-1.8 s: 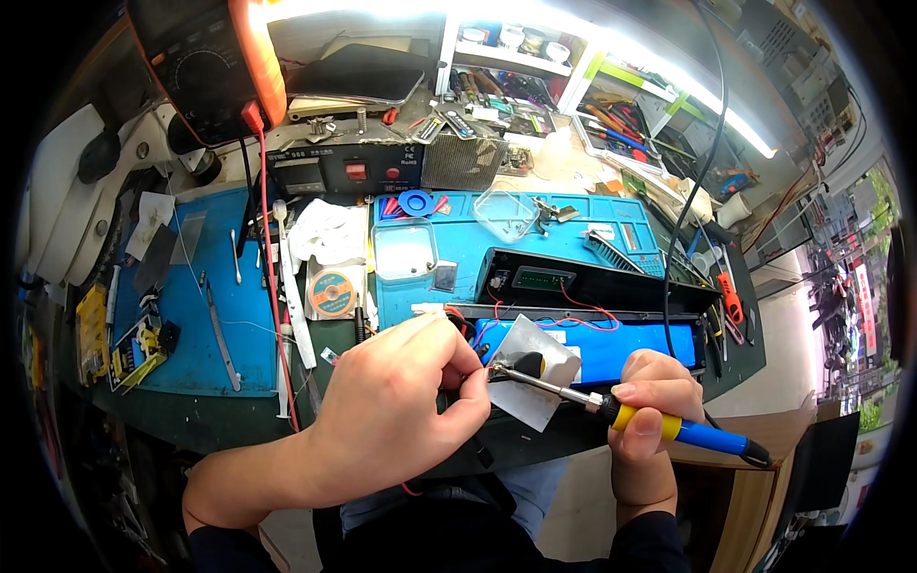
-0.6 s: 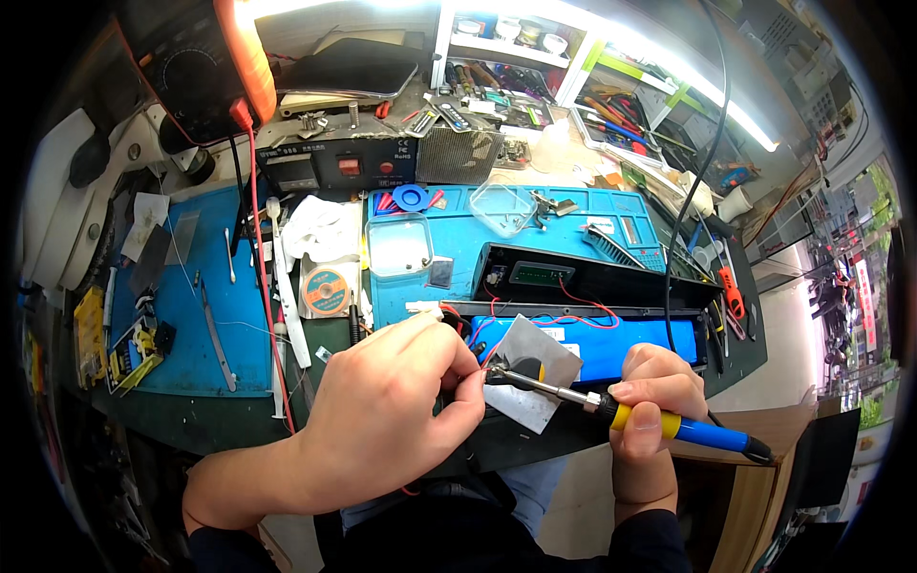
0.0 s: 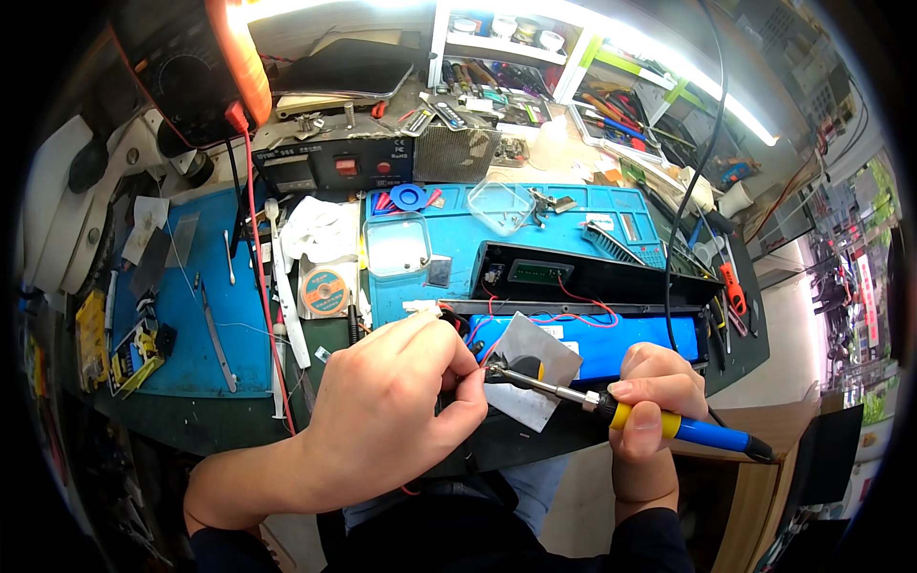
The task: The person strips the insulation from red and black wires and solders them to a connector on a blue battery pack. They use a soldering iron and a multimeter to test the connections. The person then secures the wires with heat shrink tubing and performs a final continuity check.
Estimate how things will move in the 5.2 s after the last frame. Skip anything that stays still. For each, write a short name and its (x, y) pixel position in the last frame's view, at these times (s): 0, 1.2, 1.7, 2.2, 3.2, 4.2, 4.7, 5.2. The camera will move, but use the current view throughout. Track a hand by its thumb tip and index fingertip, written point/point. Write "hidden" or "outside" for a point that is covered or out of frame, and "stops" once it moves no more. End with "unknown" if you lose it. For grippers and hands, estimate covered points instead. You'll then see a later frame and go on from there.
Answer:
blue and yellow soldering iron: (638, 417) (633, 418) (633, 415) (631, 420) (629, 421) (632, 379) (763, 378) hidden
left hand: (466, 379)/(449, 379) (462, 381)/(456, 377) (462, 380)/(452, 377) (460, 379)/(450, 377) (462, 380)/(452, 377) (462, 382)/(451, 375) (461, 381)/(454, 372) (404, 305)/(389, 306)
right hand: (617, 402)/(616, 393) (611, 401)/(612, 395) (609, 398)/(611, 394) (610, 403)/(609, 396) (617, 410)/(614, 396) (570, 426)/(633, 362) (758, 418)/(773, 362) unknown

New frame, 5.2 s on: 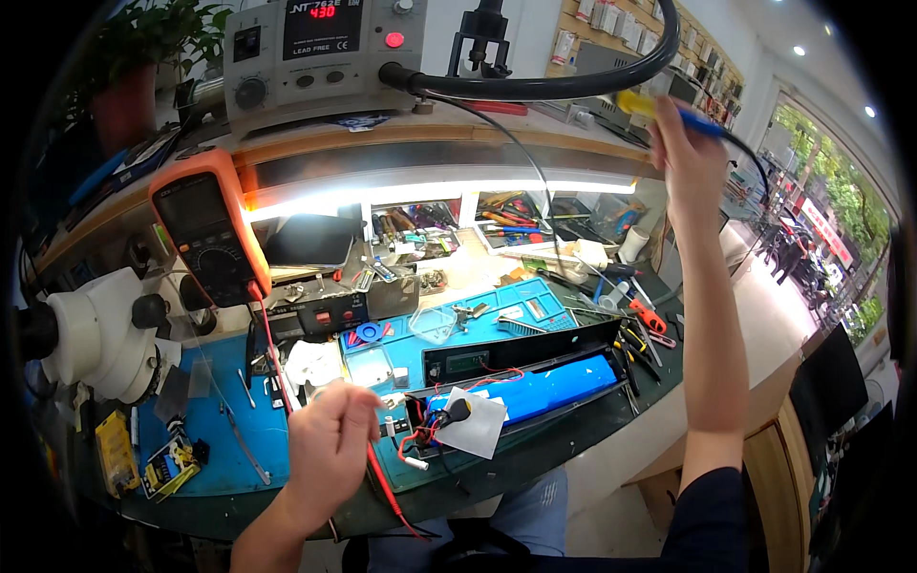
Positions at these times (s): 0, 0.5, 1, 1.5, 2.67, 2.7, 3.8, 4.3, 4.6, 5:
gray square sheet: (471, 424) (471, 424) (471, 424) (471, 424) (508, 466) (504, 466) hidden hidden hidden hidden
round black connector: (457, 411) (457, 411) (457, 411) (457, 411) (457, 411) (457, 411) (455, 412) (449, 401) (447, 406) (438, 404)
left hand: (378, 397)/(370, 401) (264, 353)/(284, 334) (274, 340)/(286, 336) (299, 361)/(291, 315) (414, 412)/(428, 378) (413, 412)/(427, 378) (415, 418)/(432, 381) (410, 412)/(420, 389) (427, 417)/(424, 402) (414, 416)/(410, 401)
right hand: (656, 99)/(648, 105) (492, 44)/(508, 48) (458, 71)/(464, 81) (489, 432)/(492, 380) (510, 492)/(511, 457) (514, 490)/(514, 459) (449, 424)/(445, 402) (446, 407)/(440, 395) (445, 406)/(440, 393) (438, 406)/(433, 391)

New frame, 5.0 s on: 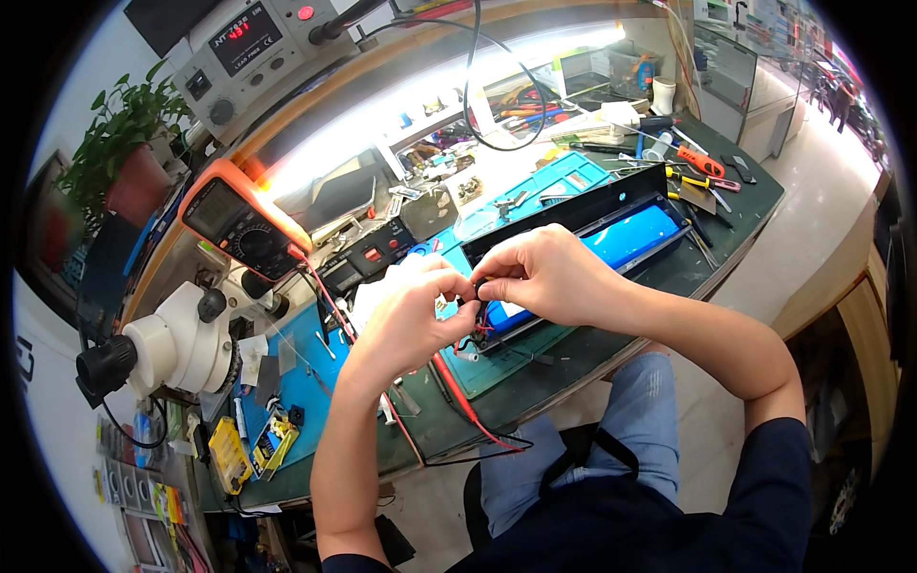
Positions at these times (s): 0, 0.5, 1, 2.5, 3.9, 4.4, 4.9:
left hand: (471, 312)/(464, 298) (390, 262)/(365, 229) (466, 292)/(445, 242) (476, 292)/(460, 225) (462, 347)/(465, 341) (454, 344)/(470, 333) (455, 344)/(471, 334)
right hand: (487, 293)/(481, 281) (487, 282)/(483, 267) (490, 281)/(480, 269) (489, 277)/(479, 265) (462, 298)/(461, 284) (473, 287)/(469, 287) (474, 285)/(477, 270)

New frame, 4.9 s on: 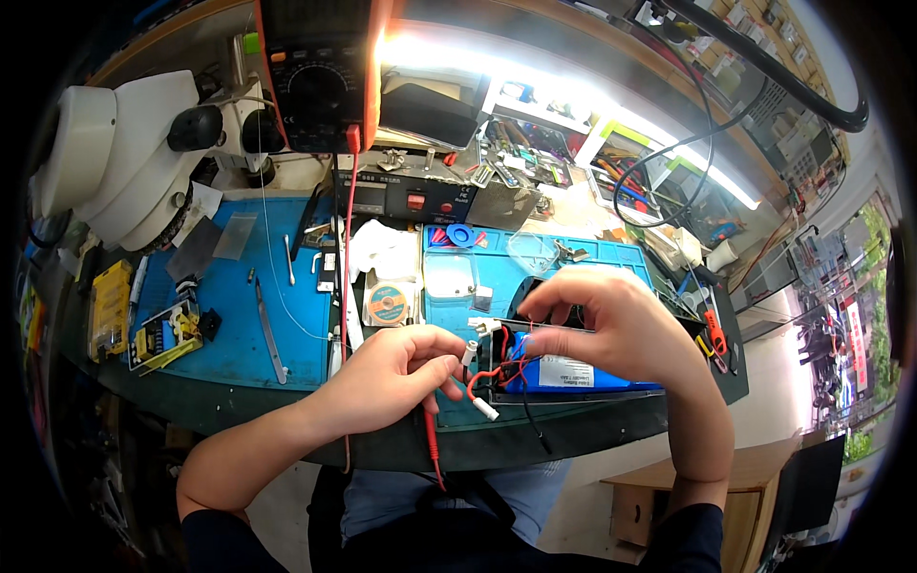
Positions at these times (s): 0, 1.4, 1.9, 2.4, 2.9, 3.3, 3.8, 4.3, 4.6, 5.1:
red wire with white plug: (483, 407) (480, 394) (487, 382) (484, 380) (494, 408) (480, 344) (475, 344) (490, 340) (475, 332) (477, 334)
black wire with white plug: (468, 352) hidden hidden (444, 377) hidden hidden hidden hidden hidden hidden
wire ends with metal terminals: (484, 327) (484, 327) (484, 327) (490, 333) (500, 321) (505, 327) (506, 317) stops
left hand: (453, 363)/(467, 357) (470, 404)/(482, 383) (478, 389)/(469, 352) (475, 379)/(460, 371) (482, 413)/(480, 393) (469, 353)/(471, 354) (472, 341)/(472, 340) (477, 356)/(476, 351) (471, 344)/(476, 337) (470, 346)/(469, 339)
right hand: (532, 333)/(536, 314) (544, 315)/(530, 307) (518, 314)/(488, 299) (511, 340)/(481, 311) (511, 332)/(501, 309) (511, 340)/(506, 327) (513, 326)/(505, 320) (511, 331)/(504, 321) (510, 334)/(507, 326) (515, 327)/(505, 324)

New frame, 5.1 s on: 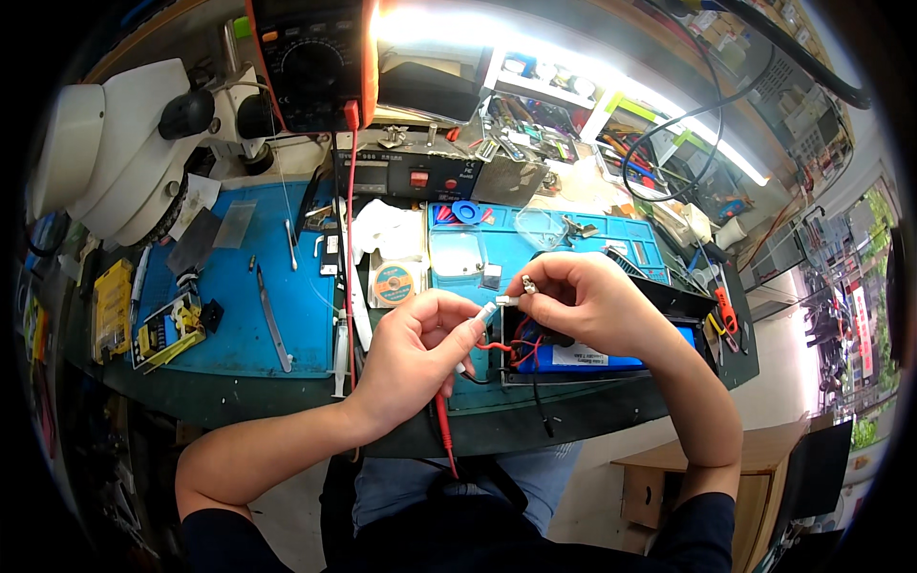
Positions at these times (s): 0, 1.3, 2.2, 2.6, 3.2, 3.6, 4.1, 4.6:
red wire with white plug: (486, 312) (491, 318) (488, 319) (487, 321) (513, 342) (515, 327) (504, 347) (504, 347)
black wire with white plug: hidden hidden hidden hidden hidden hidden (461, 310) (485, 315)
wire ends with metal terminals: (521, 291) (521, 298) (515, 302) (516, 288) (499, 297) (497, 286) (497, 288) (502, 302)
left hand: (479, 326)/(478, 318) (485, 331)/(486, 323) (484, 330)/(487, 320) (481, 309)/(487, 311) (510, 357)/(497, 346) (499, 342)/(497, 337) (463, 328)/(461, 303) (481, 333)/(485, 321)
right hand: (525, 304)/(515, 302) (519, 312)/(518, 303) (512, 317)/(507, 308) (510, 306)/(503, 295) (514, 300)/(503, 284) (546, 287)/(530, 272) (514, 295)/(510, 281) (520, 307)/(513, 298)

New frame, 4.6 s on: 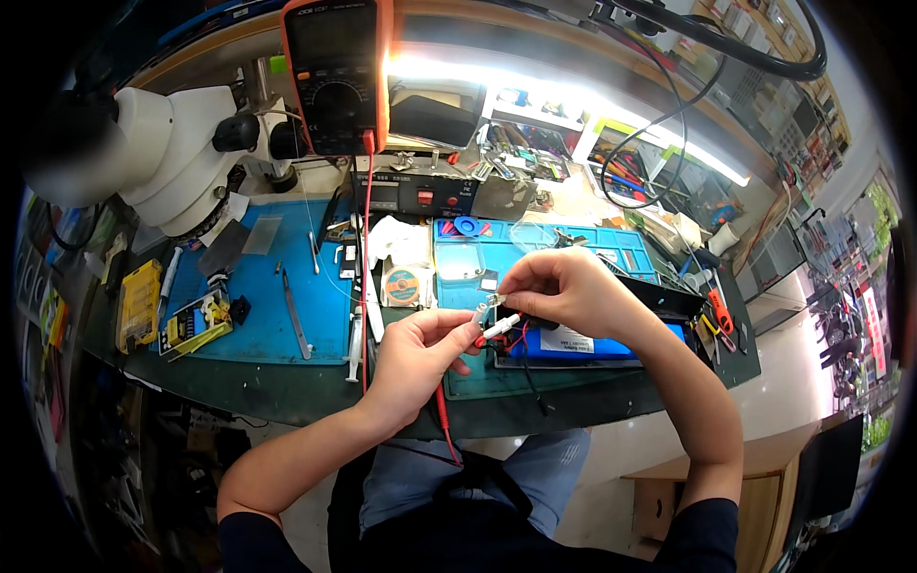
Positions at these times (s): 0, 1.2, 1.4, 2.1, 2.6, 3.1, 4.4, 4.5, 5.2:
red multimeter probe: (441, 408) (441, 408) (441, 408) (441, 408) (441, 408) (441, 408) (441, 444) (439, 443) (429, 452)
black multimeter probe: hidden hidden hidden hidden hidden hidden (376, 357) (372, 355) (404, 428)
left hand: (476, 326)/(481, 319) (477, 328)/(478, 325) (475, 327)/(477, 322) (485, 331)/(491, 324) (486, 335)/(484, 329) (486, 335)/(486, 334) (417, 427)/(439, 419) (415, 425)/(436, 417) (429, 501)/(455, 502)
right hand: (510, 304)/(504, 297) (512, 309)/(508, 304) (511, 313)/(507, 306) (516, 312)/(509, 306) (515, 318)/(510, 307) (508, 319)/(510, 313) (502, 480)/(501, 466) (500, 478)/(499, 464) (482, 482)/(484, 471)

